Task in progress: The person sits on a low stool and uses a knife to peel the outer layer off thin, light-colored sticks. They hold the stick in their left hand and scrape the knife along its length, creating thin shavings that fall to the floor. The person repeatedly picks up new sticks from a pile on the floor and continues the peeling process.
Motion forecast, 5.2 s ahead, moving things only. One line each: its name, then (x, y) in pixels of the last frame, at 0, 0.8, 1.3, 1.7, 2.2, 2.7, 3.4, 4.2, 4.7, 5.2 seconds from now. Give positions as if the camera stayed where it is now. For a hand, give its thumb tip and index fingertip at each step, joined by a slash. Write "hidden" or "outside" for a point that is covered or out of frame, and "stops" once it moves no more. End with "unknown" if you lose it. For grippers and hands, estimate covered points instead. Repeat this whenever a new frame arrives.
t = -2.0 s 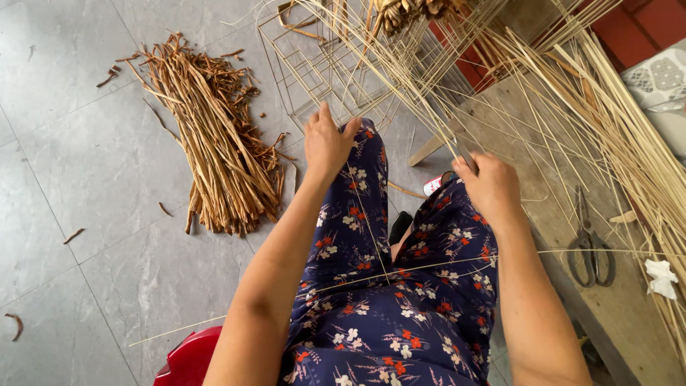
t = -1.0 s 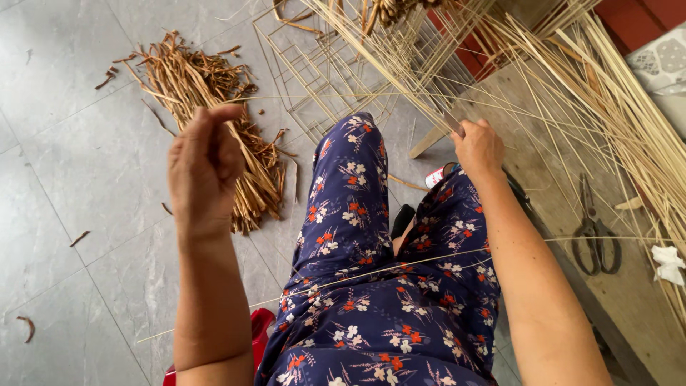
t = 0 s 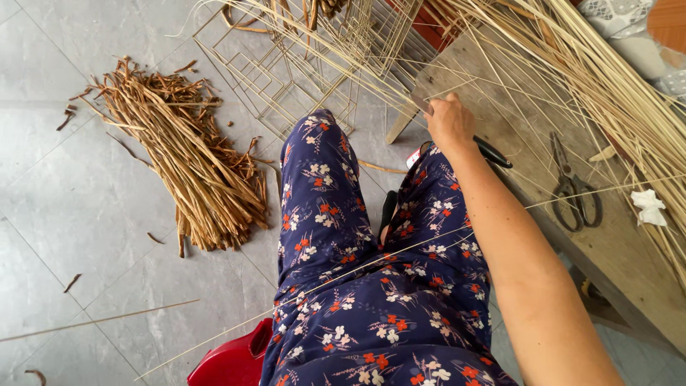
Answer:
black-handled knife: (450, 123) (407, 137) (464, 126) (451, 120) (443, 128) (489, 191) (496, 264) (476, 262) (483, 254) (498, 255)
thin pale stick: (64, 108) (34, 180) outside (411, 105) (358, 98) hidden hidden hidden hidden hidden
thin pale stick: (402, 251) (402, 251) (402, 251) (402, 251) (402, 251) (402, 251) (424, 220) (368, 240) (373, 247) (385, 241)
left hand: outside/(12, 156) (1, 119)/(11, 114) (60, 61)/(38, 51) (83, 11)/outside (347, 97)/(343, 85) (372, 110)/(360, 101) (422, 230)/(418, 216) (281, 252)/(285, 249) (356, 258)/(362, 243) (384, 244)/(389, 246)
right hand: (424, 117)/(432, 114) (380, 136)/(381, 124) (417, 100)/(419, 116) (429, 107)/(425, 113) (420, 122)/(430, 127) (469, 172)/(462, 166) (515, 243)/(493, 228) (481, 241)/(471, 222) (490, 234)/(480, 217) (505, 235)/(500, 220)

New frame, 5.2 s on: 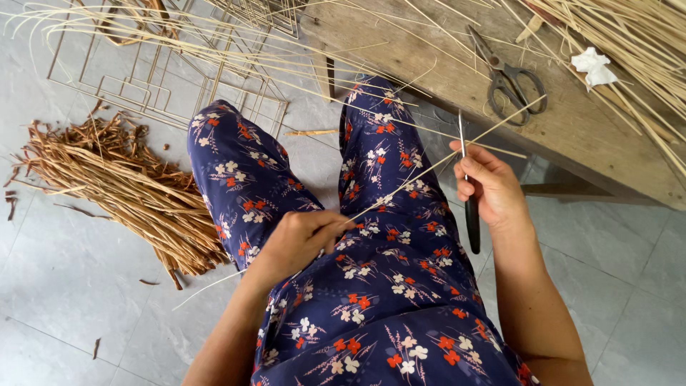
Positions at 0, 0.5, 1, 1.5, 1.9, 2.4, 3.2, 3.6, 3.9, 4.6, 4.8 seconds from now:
black-handled knife: (467, 182) (458, 175) (507, 152) (403, 203) (377, 209) (383, 206) (410, 188) (405, 181) (403, 193) (375, 206) (400, 176)
thin pale stick: (370, 209) (336, 231) (313, 219) (316, 228) (320, 227) (305, 240) (287, 248) (288, 250) (296, 241) (362, 179) (347, 190)
left hand: (343, 225)/(351, 224) (316, 243)/(323, 222) (303, 224)/(316, 221) (301, 229)/(315, 224) (300, 234)/(312, 228) (300, 241)/(310, 228) (291, 232)/(304, 229) (297, 236)/(311, 232) (302, 221)/(315, 217) (313, 213)/(328, 197) (308, 216)/(321, 207)
right hand: (466, 160)/(457, 147) (455, 156)/(445, 143) (512, 123)/(505, 108) (397, 198)/(379, 166) (366, 200)/(349, 175) (369, 197)/(353, 173) (403, 177)/(384, 145) (395, 170)/(381, 149) (397, 178)/(379, 146) (365, 198)/(349, 171) (390, 168)/(374, 147)

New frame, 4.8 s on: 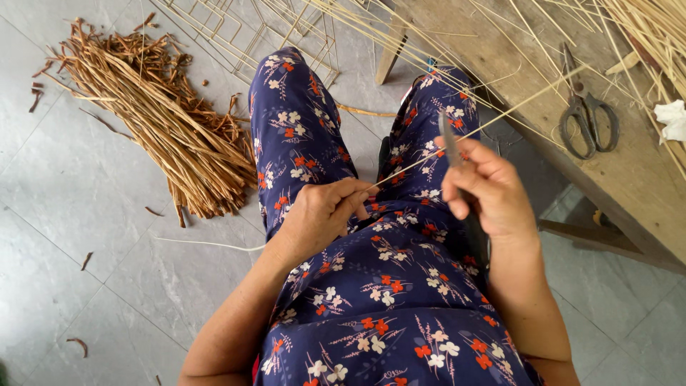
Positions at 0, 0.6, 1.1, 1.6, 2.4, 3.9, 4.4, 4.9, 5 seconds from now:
black-handled knife: (461, 180) (455, 187) (485, 182) (456, 180) (423, 201) (453, 169) (429, 178) (433, 173) (446, 167)
thin pale stick: (381, 182) (369, 196) (357, 192) (408, 157) (423, 157) (415, 136) (401, 149) (423, 134) (428, 129)
left hand: (362, 196)/(375, 190) (354, 206)/(368, 205) (347, 199)/(360, 199) (348, 191)/(359, 192) (377, 183)/(388, 183) (358, 178)/(369, 177) (362, 179)/(373, 189) (363, 171)/(373, 173) (354, 174)/(363, 176)
right hand: (454, 170)/(441, 145) (447, 171)/(433, 147) (481, 163)/(472, 125) (451, 171)/(438, 132) (417, 191)/(403, 159) (446, 155)/(430, 126) (420, 162)/(402, 140) (424, 158)/(408, 130) (432, 151)/(419, 123)

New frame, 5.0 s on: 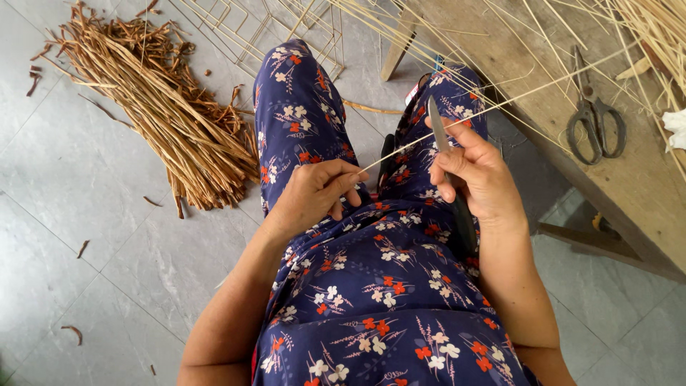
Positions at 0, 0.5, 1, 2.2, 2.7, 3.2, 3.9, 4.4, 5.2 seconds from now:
black-handled knife: (450, 172) (434, 173) (446, 168) (413, 197) (417, 197) (448, 175) (436, 178) (435, 175) (426, 181)
thin pale stick: (434, 132) (423, 133) (429, 133) (425, 155) (432, 147) (439, 136) (443, 133) (436, 133) (442, 127)
left hand: (358, 174)/(366, 176) (365, 173)/(374, 177) (363, 176)/(369, 179) (361, 180)/(369, 177) (358, 174)/(364, 169) (362, 181)/(369, 176) (364, 181)/(373, 173) (359, 177)/(368, 173) (371, 174)/(379, 169)
right hand: (438, 154)/(425, 125) (422, 161)/(408, 134) (436, 155)/(423, 124) (400, 186)/(387, 158) (407, 185)/(394, 152) (435, 168)/(425, 140) (426, 168)/(415, 136) (426, 161)/(411, 137) (418, 170)/(406, 141)

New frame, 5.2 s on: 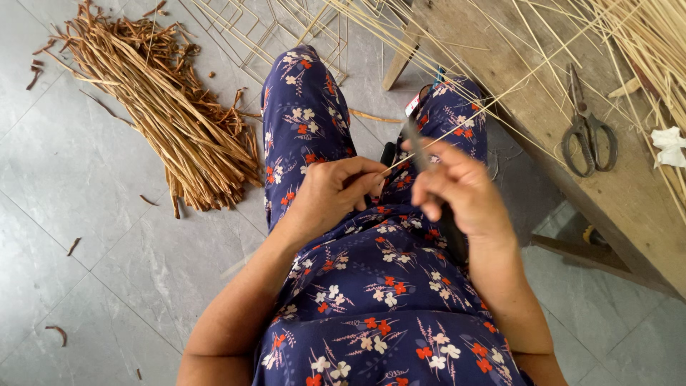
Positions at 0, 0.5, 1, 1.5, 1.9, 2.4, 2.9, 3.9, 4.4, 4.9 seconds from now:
black-handled knife: (432, 186) (425, 192) (432, 180) (473, 159) (417, 190) (408, 192) (437, 176) (426, 180) (441, 172) (430, 173)
thin pale stick: (450, 132) (449, 130) (451, 126) (454, 130) (430, 133) (439, 121) (435, 124) (440, 115) (457, 115) (442, 116)
left hand: (376, 176)/(385, 172) (366, 178)/(374, 175) (359, 180)/(367, 180) (352, 183)/(364, 183) (368, 179)/(378, 178) (361, 178)/(365, 178) (361, 180)/(366, 182) (363, 178)/(366, 176) (355, 183)/(360, 181) (360, 181)/(364, 179)
right hand: (425, 173)/(413, 144) (414, 175)/(398, 152) (423, 166)/(409, 143) (468, 140)/(458, 116) (410, 182)/(394, 152) (398, 182)/(383, 156) (426, 160)/(412, 139) (414, 165)/(402, 141) (428, 161)/(417, 130) (416, 166)/(404, 138)

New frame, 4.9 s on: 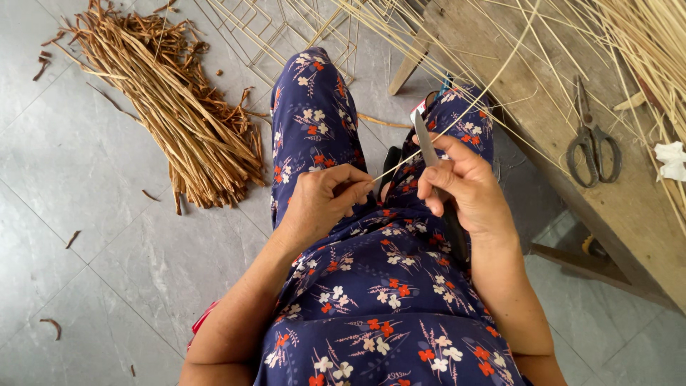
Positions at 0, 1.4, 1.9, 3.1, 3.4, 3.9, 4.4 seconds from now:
black-handled knife: (437, 180) (485, 175) (481, 209) (421, 192) (423, 186) (425, 188) (541, 173)
thin pale stick: (452, 124) (354, 145) (350, 138) (289, 25) hidden hidden hidden
left hand: (368, 184)/(371, 182) (255, 192)/(257, 173) (286, 126)/(312, 125) (313, 23)/outside (325, 43)/(303, 36) (326, 59)/(294, 33) (329, 55)/(315, 32)
right hand: (424, 172)/(413, 144) (500, 150)/(494, 129) (504, 167)/(493, 142) (430, 146)/(421, 140) (436, 145)/(430, 136) (428, 156)/(420, 147) (555, 139)/(539, 123)

